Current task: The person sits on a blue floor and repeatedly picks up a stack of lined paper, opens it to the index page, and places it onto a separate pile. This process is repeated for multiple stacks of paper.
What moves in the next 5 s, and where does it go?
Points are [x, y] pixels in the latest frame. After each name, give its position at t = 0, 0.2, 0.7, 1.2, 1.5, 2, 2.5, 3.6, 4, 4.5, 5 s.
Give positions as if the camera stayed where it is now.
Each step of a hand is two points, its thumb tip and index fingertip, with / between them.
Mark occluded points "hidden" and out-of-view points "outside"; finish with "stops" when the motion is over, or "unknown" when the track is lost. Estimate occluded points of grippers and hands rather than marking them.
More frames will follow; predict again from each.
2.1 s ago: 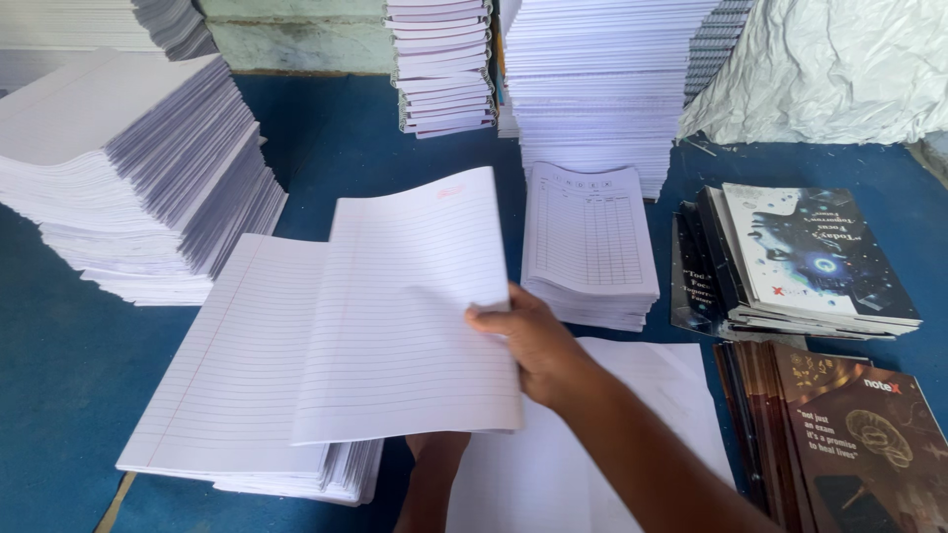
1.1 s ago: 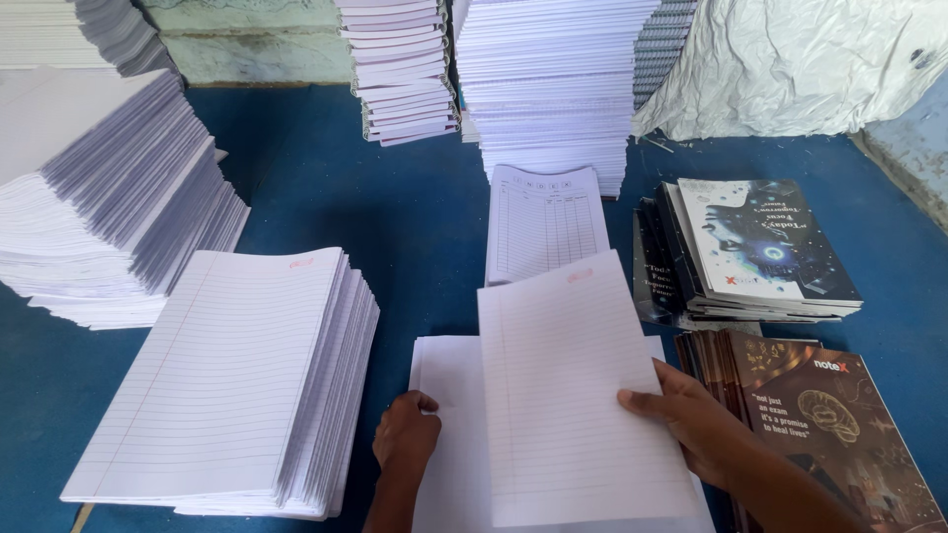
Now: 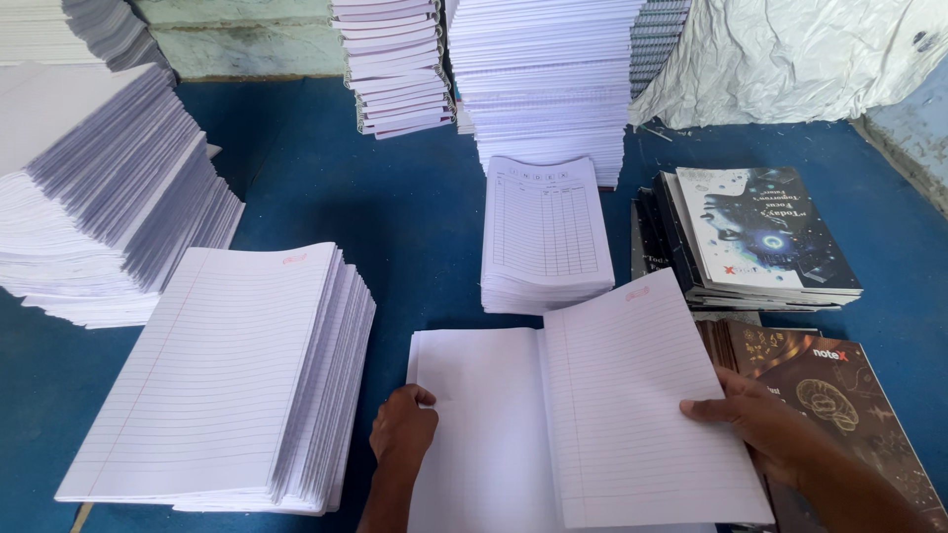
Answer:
lined paper bundle: [646, 403] [649, 410] [636, 414] [628, 419] [624, 424] [621, 427] [629, 428] [619, 432] [623, 429] [621, 427] [605, 408]
white index sheet: [481, 429] [479, 430] [479, 432] [476, 431] [475, 430] [489, 429] [519, 429] [613, 431] [620, 426] [618, 427] [603, 408]
left hand: [427, 416]/[429, 403] [426, 416]/[426, 402] [425, 417]/[426, 401] [425, 416]/[426, 400] [425, 412]/[415, 385] [451, 393]/[448, 401] [489, 381]/[496, 390] [572, 501]/[599, 446] [550, 438]/[560, 416] [522, 404]/[535, 406] [526, 381]/[536, 379]
right hand: [685, 403]/[696, 382] [685, 407]/[693, 384] [670, 412]/[673, 393] [660, 420]/[667, 396] [659, 427]/[666, 404] [656, 430]/[664, 412] [655, 431]/[663, 414] [666, 395]/[659, 418] [657, 424]/[655, 410] [652, 420]/[647, 403] [648, 406]/[641, 388]

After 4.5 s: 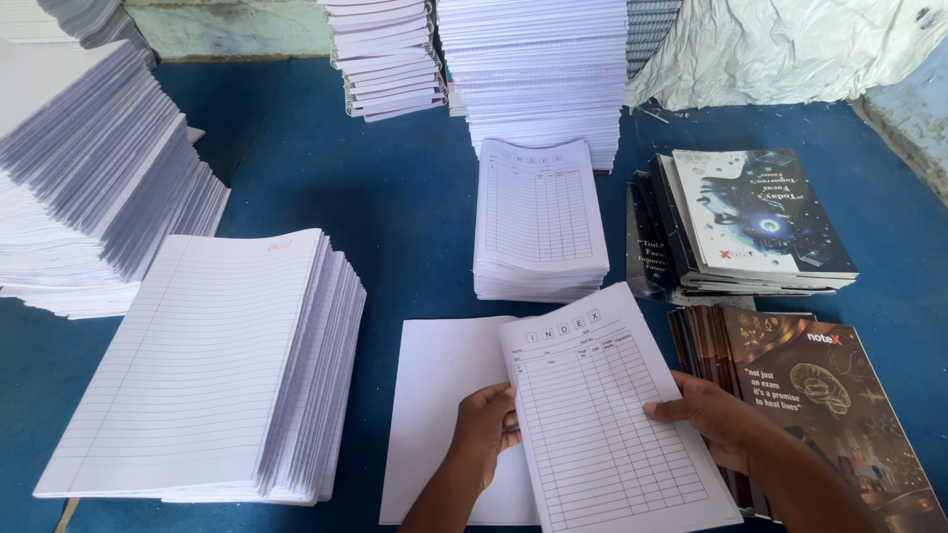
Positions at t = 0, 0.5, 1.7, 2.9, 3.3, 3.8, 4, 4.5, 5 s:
lined paper bundle: [613, 410] [597, 392] [610, 369] [606, 365] [582, 348] [519, 324] [505, 323] [530, 315] [568, 290]
white index sheet: [610, 410] [595, 392] [601, 376] [600, 373] [579, 354] [519, 324] [505, 323] [530, 315] [568, 290]
left hand: [514, 388]/[527, 390] [518, 365]/[528, 362] [543, 385]/[550, 370] [533, 375]/[543, 361] [515, 361]/[527, 348] [464, 334]/[475, 323] [454, 329]/[464, 319] [465, 333]/[475, 331] [505, 361]/[505, 356]
right hand: [644, 403]/[639, 386] [641, 389]/[634, 371] [630, 398]/[624, 379] [659, 382]/[655, 357] [635, 384]/[633, 378] [602, 400]/[597, 389] [598, 395]/[592, 383] [616, 382]/[602, 366] [637, 363]/[623, 345]

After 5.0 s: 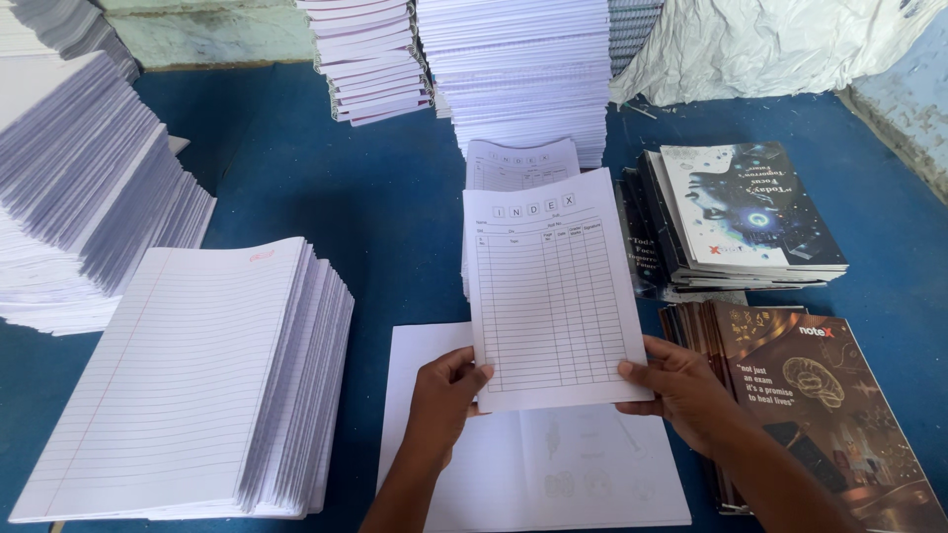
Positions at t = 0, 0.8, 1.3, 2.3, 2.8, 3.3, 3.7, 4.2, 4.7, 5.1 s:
lined paper bundle: [552, 293] [544, 186] [532, 183] [526, 201] stops
white index sheet: [552, 293] [544, 186] [532, 183] [526, 201] stops
left hand: [491, 367]/[491, 361] [481, 232]/[476, 230] [478, 225]/[468, 221] [471, 238]/[467, 232] [471, 236]/[467, 228] [474, 240]/[463, 231] stops
right hand: [622, 365]/[610, 347] [601, 236]/[596, 226] [578, 225]/[583, 213] [570, 244]/[581, 237] [570, 247]/[589, 236] [569, 250]/[592, 245] [572, 252]/[591, 247] [573, 249]/[590, 248] [579, 275]/[609, 267] [571, 380]/[586, 355]

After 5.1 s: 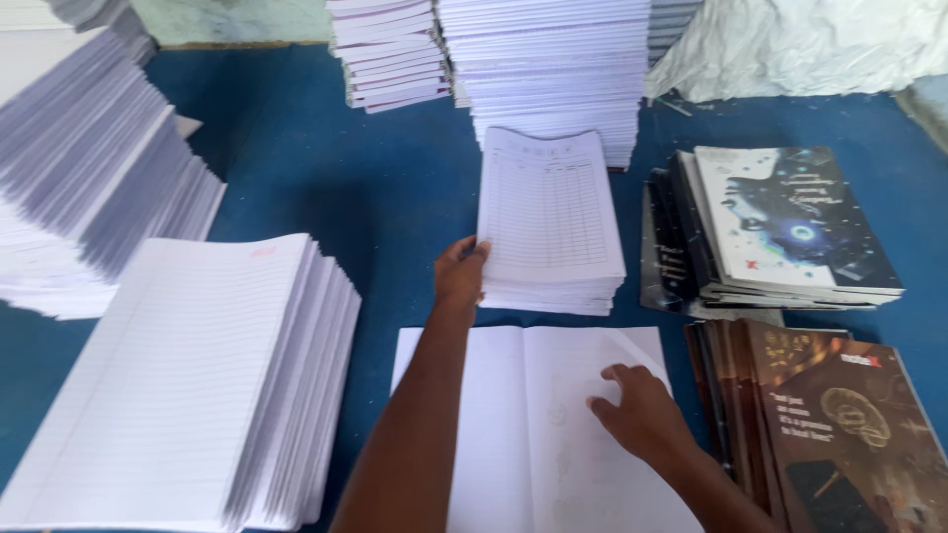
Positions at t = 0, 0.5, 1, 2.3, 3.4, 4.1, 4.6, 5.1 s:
left hand: [487, 243]/[479, 239] [483, 240]/[477, 238] [456, 342]/[456, 336] [423, 385]/[408, 343] [412, 421]/[413, 403] [409, 436]/[406, 419] [409, 440]/[405, 443] [416, 439]/[406, 450]
right hand: [591, 403]/[609, 375] [594, 462]/[609, 401] [595, 464]/[610, 402] [595, 466]/[609, 404] [594, 468]/[609, 405] [594, 468]/[609, 404] [595, 467]/[609, 403] [592, 459]/[607, 405]

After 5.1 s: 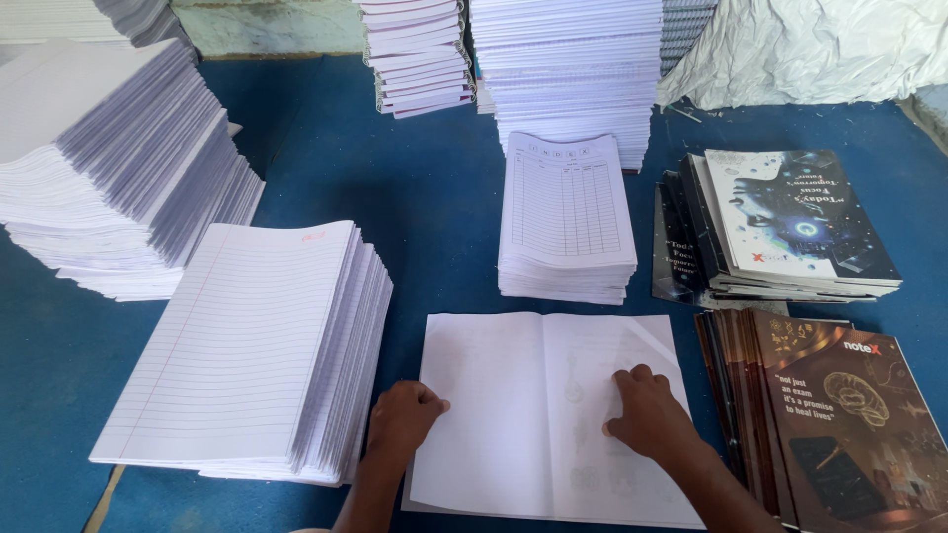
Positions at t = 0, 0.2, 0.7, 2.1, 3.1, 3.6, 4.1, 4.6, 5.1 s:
lined paper bundle: [235, 339] [235, 339] [235, 339] [245, 348] [275, 345] [281, 357] [287, 354] [365, 302] [506, 282]
white index sheet: [545, 412] [543, 411] [508, 427] [526, 403] [523, 399] [510, 391] [505, 384] [511, 437] [513, 459]
left hand: [447, 404]/[437, 414] [447, 406]/[439, 414] [452, 405]/[440, 415] [440, 396]/[424, 381] [410, 382]/[400, 349] [357, 388]/[352, 379] [359, 407]/[352, 376] [430, 393]/[423, 370] [443, 384]/[431, 386]
right hand: [606, 427]/[620, 380] [585, 397]/[608, 364] [443, 334]/[477, 296] [300, 346]/[320, 354] [345, 338]/[367, 321] [331, 345]/[342, 352] [329, 358]/[346, 347] [411, 313]/[413, 301] [560, 305]/[553, 288]

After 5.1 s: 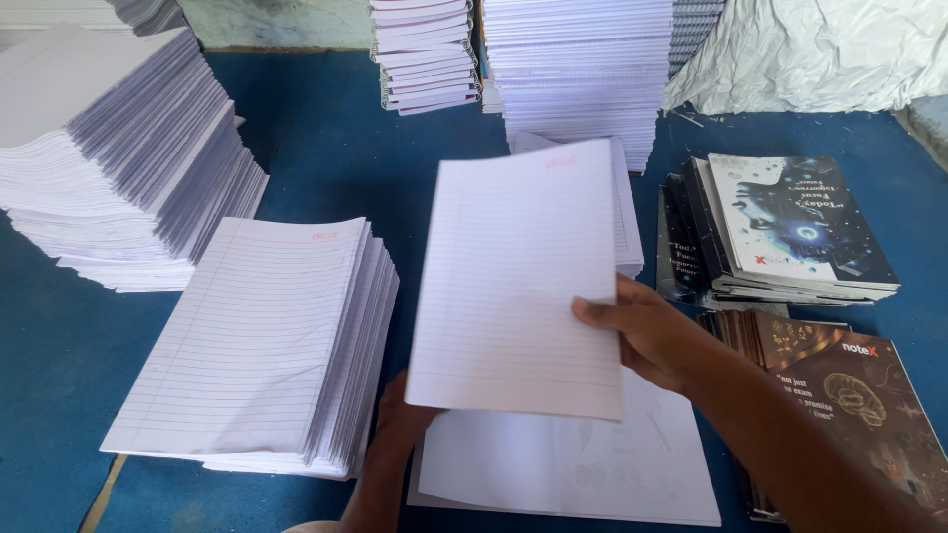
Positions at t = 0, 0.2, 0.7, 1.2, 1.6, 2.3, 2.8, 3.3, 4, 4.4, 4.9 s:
lined paper bundle: [518, 281] [566, 315] [650, 377] [652, 403] [639, 406] [632, 408] [632, 412] [638, 414] [630, 416] [632, 418] [637, 409]
white index sheet: [518, 459] [513, 472] [489, 410] [486, 408] [482, 408] [481, 405] [502, 404] [551, 408] [622, 411] [630, 416] [634, 406]
left hand: [449, 383]/[437, 385] [449, 402]/[442, 403] [448, 407]/[442, 406] [437, 404]/[433, 402] [437, 402]/[433, 400] [439, 403]/[419, 374] [477, 378]/[477, 389] [538, 389]/[543, 396] [601, 448]/[589, 432] [603, 473]/[596, 448] [537, 397]/[530, 381]
right hand: [575, 305]/[565, 289] [618, 332]/[609, 318] [699, 387]/[700, 376] [698, 415]/[701, 409] [682, 417]/[682, 410] [672, 420]/[675, 409] [668, 422]/[673, 414] [666, 424]/[673, 419] [668, 422]/[667, 421] [673, 405]/[667, 415] [672, 410]/[665, 394]

